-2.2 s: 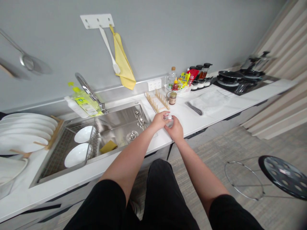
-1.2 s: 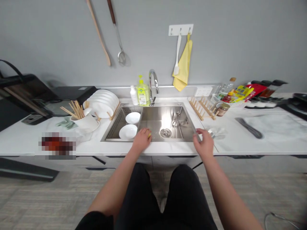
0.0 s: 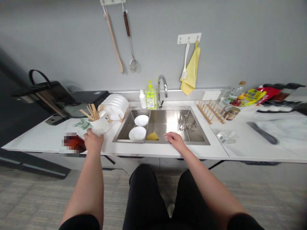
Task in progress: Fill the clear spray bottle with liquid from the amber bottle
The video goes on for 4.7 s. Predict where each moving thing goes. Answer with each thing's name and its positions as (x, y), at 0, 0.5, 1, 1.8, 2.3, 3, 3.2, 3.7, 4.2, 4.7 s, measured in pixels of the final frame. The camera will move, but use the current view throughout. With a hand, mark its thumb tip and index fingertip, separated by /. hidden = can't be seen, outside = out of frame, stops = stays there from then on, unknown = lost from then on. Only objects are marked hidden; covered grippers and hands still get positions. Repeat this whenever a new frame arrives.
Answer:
clear square pump bottle: (96, 134) (139, 140) (176, 159) (186, 156) (183, 155) (177, 157) (175, 157) (175, 156) (178, 156) (180, 157)
white pump head with tube: hidden (136, 138) (173, 155) (183, 151) (178, 151) (171, 151) (170, 152) (170, 150) stops
left hand: (103, 135)/(91, 130) (142, 144)/(134, 132) (175, 157)/(178, 150) (184, 155)/(187, 148) (179, 154)/(182, 146) (172, 153)/(175, 146) (171, 155)/(175, 145) (169, 149)/(170, 142) (172, 147)/(171, 149) (174, 148)/(171, 147)
right hand: (166, 137)/(165, 137) (162, 145)/(162, 136) (177, 170)/(173, 146) (183, 165)/(183, 146) (179, 166)/(179, 146) (172, 167)/(172, 147) (171, 167)/(171, 147) (170, 166)/(172, 146) (174, 167)/(175, 147) (177, 168)/(179, 148)

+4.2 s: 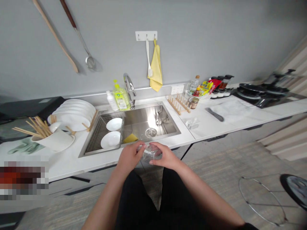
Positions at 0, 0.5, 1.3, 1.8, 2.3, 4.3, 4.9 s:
clear square pump bottle: (153, 153) (155, 153) (154, 150) (158, 143) (156, 142) (156, 143) (155, 147)
white pump head with tube: (144, 148) (141, 148) (135, 147) (84, 151) (71, 153) hidden hidden
amber bottle: (17, 177) (17, 177) (17, 177) (17, 177) (17, 177) hidden (113, 150)
left hand: (145, 146)/(145, 147) (146, 147)/(144, 146) (137, 145)/(136, 143) (88, 152)/(81, 155) (77, 149)/(75, 153) unknown
right hand: (149, 164)/(149, 144) (152, 165)/(153, 145) (151, 158)/(153, 140) (155, 147)/(157, 135) (155, 147)/(157, 135) (155, 148)/(156, 135) (153, 156)/(154, 138)

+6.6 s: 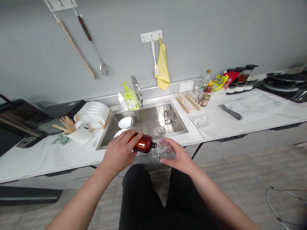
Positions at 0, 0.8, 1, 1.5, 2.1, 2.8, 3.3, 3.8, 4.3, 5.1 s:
clear square pump bottle: (162, 151) (163, 152) (163, 153) (164, 154) (165, 156) stops
right hand: (161, 160)/(161, 140) (160, 162)/(161, 141) (160, 162)/(161, 141) (161, 164)/(162, 142) stops

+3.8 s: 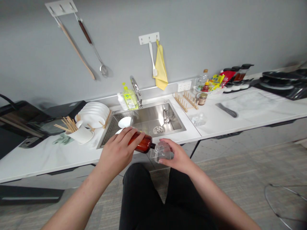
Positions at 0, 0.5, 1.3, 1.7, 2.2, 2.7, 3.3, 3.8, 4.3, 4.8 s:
clear square pump bottle: (161, 152) (161, 152) (161, 152) (161, 152) (160, 152) (159, 151) (158, 149) stops
amber bottle: (139, 141) (138, 141) (138, 140) (139, 140) (139, 139) (139, 137) (137, 133) (137, 131) (137, 129) (138, 128)
left hand: (131, 144)/(143, 134) (130, 144)/(142, 134) (129, 144)/(143, 134) (130, 143)/(144, 134) (131, 142)/(145, 133) (131, 141)/(147, 133) (131, 139)/(148, 131) (133, 137)/(148, 130) (133, 138)/(151, 131) (134, 136)/(153, 130)
right hand: (159, 161)/(160, 141) (158, 161)/(158, 140) (158, 161)/(159, 140) (158, 161)/(159, 140) (157, 160)/(159, 140) (155, 159)/(158, 139) (153, 157)/(156, 138) stops

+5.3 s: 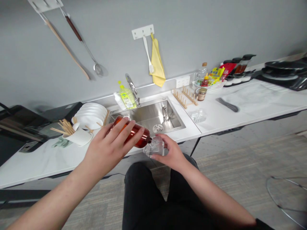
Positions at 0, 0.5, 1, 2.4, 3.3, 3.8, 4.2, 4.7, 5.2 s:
clear square pump bottle: (155, 148) (149, 149) (142, 152) (152, 147) (157, 183) (159, 192) (158, 196) (160, 197) (158, 201)
white pump head with tube: hidden hidden hidden (92, 150) (143, 183) (149, 192) (150, 202) (153, 193) (153, 197)
amber bottle: (131, 132) (130, 147) hidden (70, 153) stops
left hand: (125, 139)/(143, 131) (127, 151)/(127, 136) unknown
right hand: (151, 156)/(155, 136) (148, 159)/(150, 140) (142, 160)/(144, 143) (152, 156)/(154, 140) (156, 192)/(156, 168) (157, 204)/(158, 176) (157, 209)/(156, 182) (158, 209)/(160, 179) (157, 215)/(159, 181)

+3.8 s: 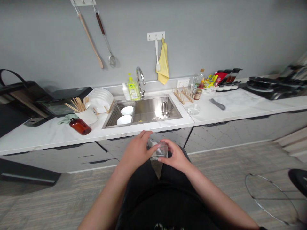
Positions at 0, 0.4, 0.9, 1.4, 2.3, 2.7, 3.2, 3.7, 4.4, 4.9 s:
clear square pump bottle: (160, 150) (159, 154) (161, 152) (159, 153) (160, 152) (161, 152) (162, 147) (162, 151) (196, 112) (194, 109)
white pump head with tube: (154, 146) (154, 152) (157, 149) (156, 149) (157, 148) (158, 147) (160, 142) (160, 145) (196, 109) (191, 106)
left hand: (157, 147)/(156, 134) (157, 155)/(159, 137) (158, 152)/(156, 138) (159, 154)/(155, 136) (160, 152)/(154, 139) (161, 152)/(156, 138) (160, 148)/(156, 136) (163, 152)/(161, 139) (131, 121)/(127, 115) (132, 120)/(128, 118)
right hand: (157, 159)/(160, 142) (157, 164)/(158, 146) (159, 162)/(161, 144) (158, 164)/(160, 145) (159, 163)/(161, 144) (161, 164)/(162, 144) (161, 158)/(164, 141) (164, 164)/(163, 145) (194, 117)/(204, 115) (192, 113)/(203, 112)

